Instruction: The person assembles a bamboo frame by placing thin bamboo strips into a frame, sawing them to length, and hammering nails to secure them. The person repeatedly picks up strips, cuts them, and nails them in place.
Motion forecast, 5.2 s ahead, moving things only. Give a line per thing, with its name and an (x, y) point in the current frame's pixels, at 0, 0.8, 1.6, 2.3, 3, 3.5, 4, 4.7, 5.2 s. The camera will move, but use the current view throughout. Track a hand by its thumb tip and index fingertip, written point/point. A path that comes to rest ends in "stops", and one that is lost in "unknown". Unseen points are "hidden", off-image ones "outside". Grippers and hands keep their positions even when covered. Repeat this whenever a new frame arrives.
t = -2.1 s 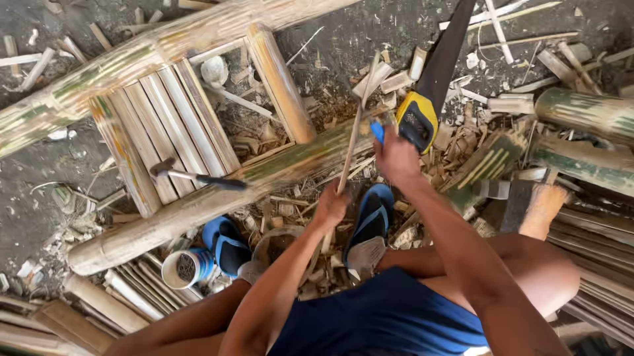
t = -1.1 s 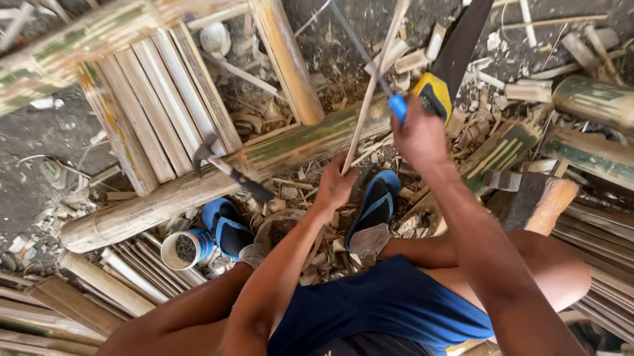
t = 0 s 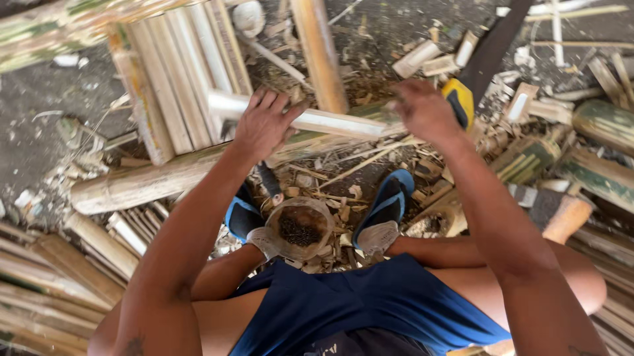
pale bamboo strip: (300, 118) (253, 67) (255, 74) (256, 76) (256, 76) (263, 77) (267, 74) stops
blue-handled blade: (418, 91) (411, 104) stops
claw hammer: (260, 166) (221, 156) (211, 153) (236, 149) (327, 145) (320, 147) (305, 144) (314, 150) (308, 145)
left hand: (297, 133)/(307, 104) (222, 141)/(201, 113) (168, 178)/(167, 179) (202, 237)/(205, 234) (189, 159)/(189, 160) (274, 130)/(275, 131) (277, 131)/(279, 123) (266, 126)/(277, 104) (267, 122)/(275, 104)
right hand: (392, 104)/(391, 88) (276, 112)/(277, 110) (276, 113)/(279, 108) (256, 179)/(243, 156) (323, 166)/(328, 159) (325, 167)/(329, 160) (309, 159)/(312, 150) (315, 163)/(314, 151) (318, 161)/(324, 158)

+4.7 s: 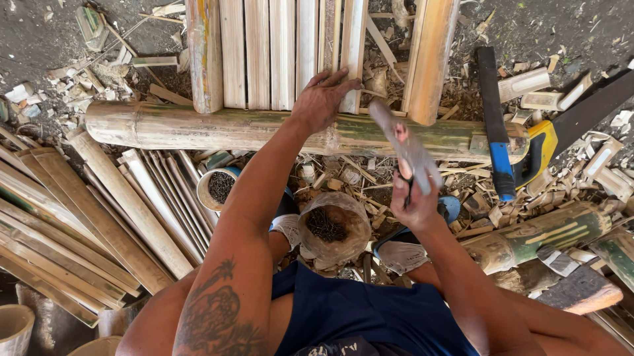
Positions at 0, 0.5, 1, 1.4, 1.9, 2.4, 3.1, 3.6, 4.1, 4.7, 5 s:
claw hammer: (406, 163) (373, 140) (355, 134) (319, 139) (310, 145) (368, 48) outside outside outside outside outside
left hand: (335, 105)/(357, 84) (338, 101)/(355, 83) (302, 108)/(321, 97) (231, 198)/(237, 198) (226, 202)/(229, 194) outside outside (372, 8)/outside (372, 3)/outside (366, 2)/outside (366, 4)/outside
right hand: (400, 178)/(406, 164) (378, 161)/(385, 160) (358, 154)/(365, 148) (326, 156)/(333, 139) (317, 157)/(322, 150) (367, 75)/(367, 80) outside outside outside outside outside

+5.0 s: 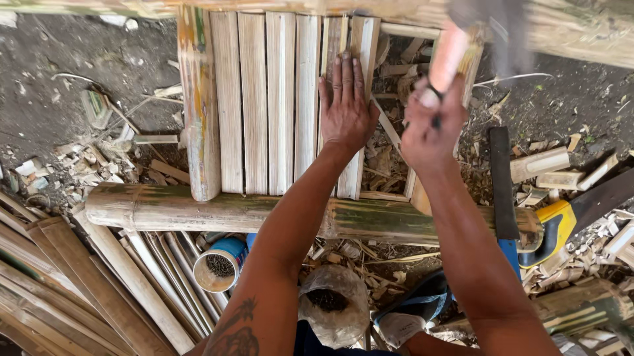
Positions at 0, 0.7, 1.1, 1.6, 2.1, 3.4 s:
claw hammer: (448, 59) (326, 189) (230, 304) (244, 329) (244, 329) hidden
tan bamboo strip: (139, 287) (139, 287) (139, 287) (160, 311) (154, 309) (260, 196)
left hand: (373, 105)/(353, 62) (232, 167)/(231, 154) (164, 336)/(164, 324) (177, 353)/(171, 349) outside (261, 252)/(293, 244)
right hand: (423, 90)/(422, 79) (339, 212)/(345, 186) (243, 294)/(234, 285) outside/(206, 350) outside (336, 302)/(339, 277)

